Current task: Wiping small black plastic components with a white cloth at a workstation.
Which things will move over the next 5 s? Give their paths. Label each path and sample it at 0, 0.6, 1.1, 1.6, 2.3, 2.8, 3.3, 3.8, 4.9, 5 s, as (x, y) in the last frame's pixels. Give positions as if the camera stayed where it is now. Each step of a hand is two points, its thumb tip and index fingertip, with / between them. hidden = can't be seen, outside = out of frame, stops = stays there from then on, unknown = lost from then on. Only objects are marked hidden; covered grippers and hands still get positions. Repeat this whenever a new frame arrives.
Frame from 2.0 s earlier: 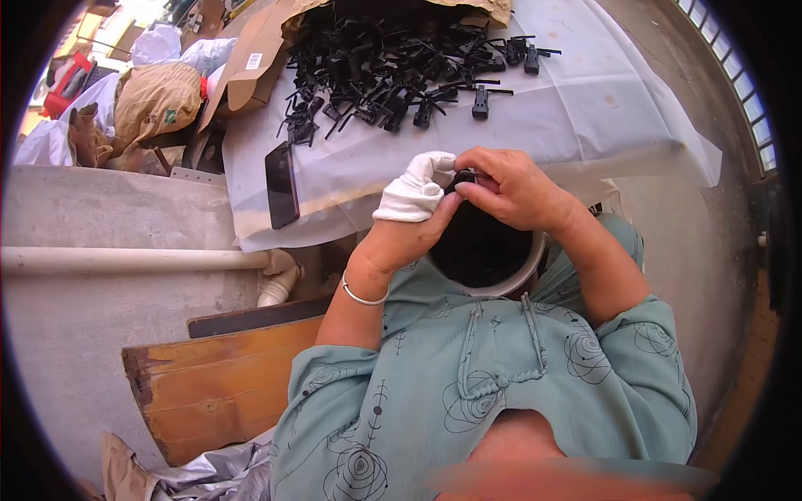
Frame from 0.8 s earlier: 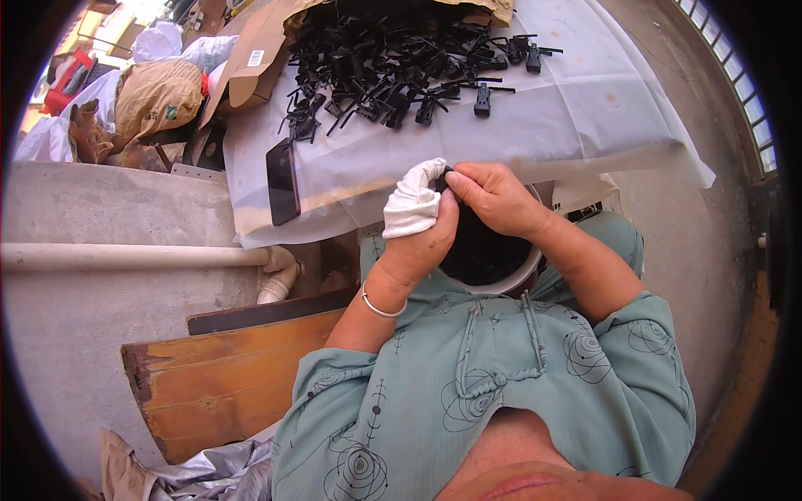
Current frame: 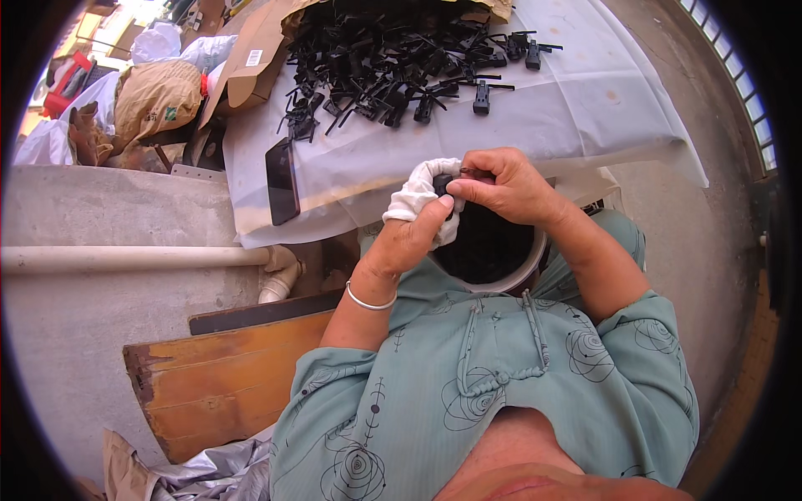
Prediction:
small metal trimming blade: (474, 173) hidden hidden (472, 175) (469, 170) (467, 167) (468, 172) (480, 147) (476, 154) (474, 157)
black plastic component: (481, 99) (481, 99) (494, 98) (442, 144) (447, 171) (421, 164) (434, 176) (446, 185) hidden hidden
black plastic component: hidden hidden hidden (491, 84) (491, 84) (491, 84) (491, 84) (491, 84) (455, 170) (452, 169)
left hand: (447, 198)/(455, 170) (448, 191)/(449, 171) (452, 178)/(453, 155) (456, 159)/(436, 138) (451, 183)/(446, 159) (433, 173)/(421, 146) (445, 186)/(449, 164) (456, 189)/(453, 166) stops
right hand: (452, 188)/(470, 190) (442, 190)/(454, 194) (482, 102)/(509, 105) (460, 190)/(469, 171) (457, 176)/(466, 190) (460, 181)/(469, 186) (455, 179)/(462, 183) (466, 151)/(478, 148) (458, 167)/(473, 166) (460, 165)/(473, 169)

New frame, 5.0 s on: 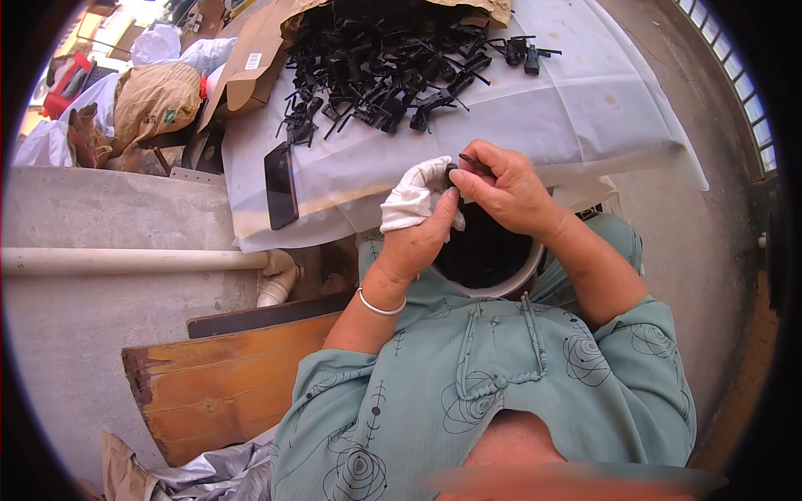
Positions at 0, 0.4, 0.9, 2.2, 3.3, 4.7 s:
small metal trimming blade: (472, 162) (475, 170) (479, 181) hidden hidden (463, 185)
black plastic component: (451, 174) (444, 176) (418, 172) (422, 181) hidden hidden
black plastic component: (461, 83) (461, 83) (461, 83) (461, 83) (461, 108) (413, 163)
left hand: (454, 190)/(452, 166) (448, 188)/(440, 159) (427, 177)/(426, 152) (436, 198)/(436, 172) (420, 159)/(409, 146) (420, 173)/(416, 148)
right hand: (459, 170)/(472, 173) (448, 177)/(460, 193) (462, 192)/(460, 177) (433, 188)/(451, 202) (484, 147)/(491, 150) (455, 187)/(458, 183)

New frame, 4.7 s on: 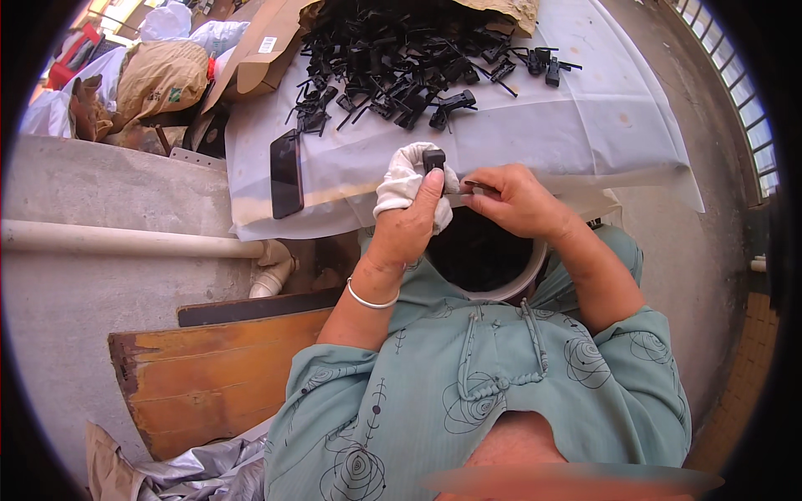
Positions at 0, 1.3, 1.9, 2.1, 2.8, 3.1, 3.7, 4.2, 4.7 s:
small metal trimming blade: (477, 188) (463, 224) (474, 223) (476, 218) (480, 203) (483, 196) (463, 189) (456, 189) (478, 186)
black plastic component: (434, 162) (451, 192) (463, 201) hidden hidden hidden hidden hidden hidden
black plastic component: (460, 100) (460, 100) (460, 100) (460, 100) (460, 97) (431, 174) (453, 188) (445, 194) (452, 200)
left hand: (437, 172)/(434, 147) (477, 233)/(446, 163) (486, 252)/(446, 169) (476, 285)/(457, 180) (391, 179)/(410, 158) (417, 163)/(433, 159) (459, 204)/(453, 179) (453, 200)/(441, 174) (456, 209)/(459, 175)
right hand: (469, 189)/(471, 186) (459, 238)/(454, 211) (468, 245)/(464, 247) (458, 263)/(455, 272) (460, 123)/(474, 121) (468, 194)/(473, 190) (466, 191)/(478, 200) (458, 196)/(460, 204) (465, 204)/(471, 201)

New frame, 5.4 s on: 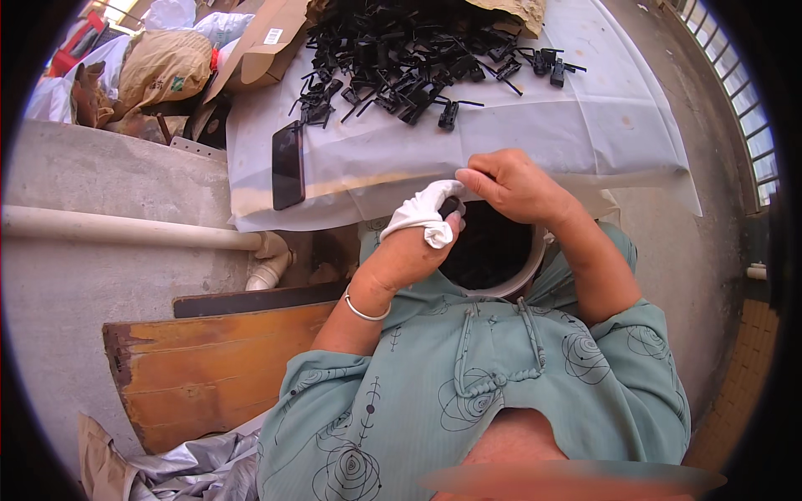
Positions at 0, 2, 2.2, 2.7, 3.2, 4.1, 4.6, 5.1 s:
small metal trimming blade: hidden hidden hidden (489, 174) (498, 166) (514, 150) (508, 128) hidden
black plastic component: (449, 115) (457, 186) (456, 183) (450, 186) (453, 184) hidden hidden hidden
left hand: (456, 215)/(456, 187) (462, 199)/(456, 175) (461, 193)/(449, 170) (456, 194)/(454, 163) (456, 194)/(456, 173) (456, 118)/(447, 82) (454, 116)/(453, 99) (429, 125)/(435, 116)
right hand: (465, 171)/(479, 177) (462, 184)/(470, 201) (461, 182)/(465, 196) (469, 195)/(473, 187) (463, 189)/(475, 206) (494, 147)/(508, 159) (497, 126)/(510, 117) (514, 139)/(514, 115)

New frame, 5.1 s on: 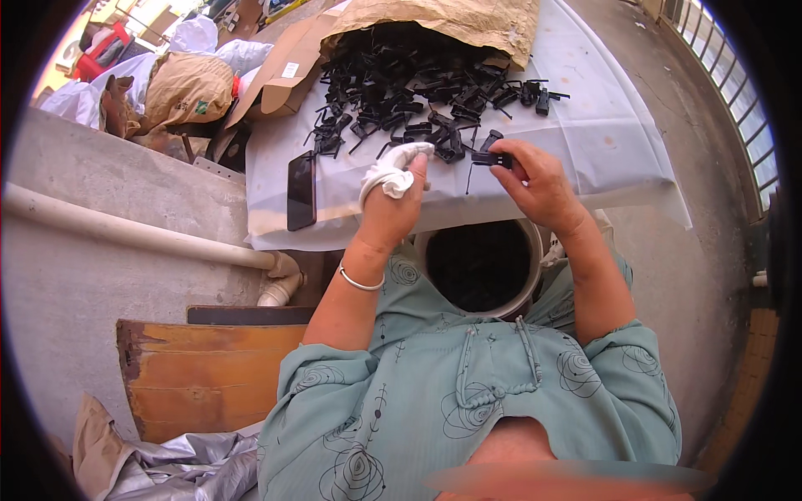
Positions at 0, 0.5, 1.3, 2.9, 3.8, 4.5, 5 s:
black plastic component: (491, 159) (470, 214) (462, 205) (450, 213) hidden hidden hidden
black plastic component: (491, 140) (490, 143) (490, 143) (490, 143) (463, 188) (462, 199) (444, 188)
left hand: (423, 157)/(429, 149) (450, 199)/(467, 195) (468, 215)/(463, 193) (459, 224)/(459, 202) (459, 196)/(461, 184) (463, 213)/(461, 193) (448, 198)/(441, 174)
right hand: (499, 167)/(498, 145) (482, 221)/(474, 194) (470, 202)/(478, 214) (460, 216)/(472, 223) (468, 208)/(481, 198) (469, 202)/(475, 212) (467, 215)/(474, 211)

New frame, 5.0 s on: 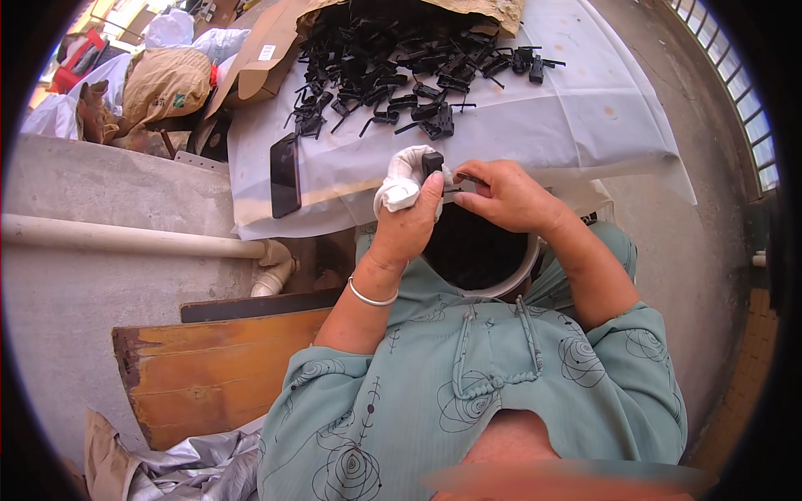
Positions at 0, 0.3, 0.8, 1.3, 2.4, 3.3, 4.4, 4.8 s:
small metal trimming blade: (471, 179) (480, 180) (483, 170) (486, 161) (491, 144) (479, 175) hidden hidden
black plastic component: (432, 164) (441, 180) (443, 184) hidden hidden hidden hidden hidden
black plastic component: (424, 111) (424, 111) (424, 111) (430, 112) (468, 165) (431, 152) (443, 179) hidden
left hand: (437, 174)/(430, 148) (441, 189)/(445, 158) (453, 193)/(450, 170) (422, 139)/(433, 118) (465, 171)/(467, 155) (436, 161)/(428, 142) (451, 188)/(449, 167) (454, 179)/(448, 160)
right hand: (460, 191)/(467, 187) (462, 190)/(467, 179) (454, 184)/(465, 193) (474, 157)/(487, 164) (462, 159)/(478, 152) (469, 173)/(471, 172) (450, 179)/(460, 191) (495, 119)/(505, 118)

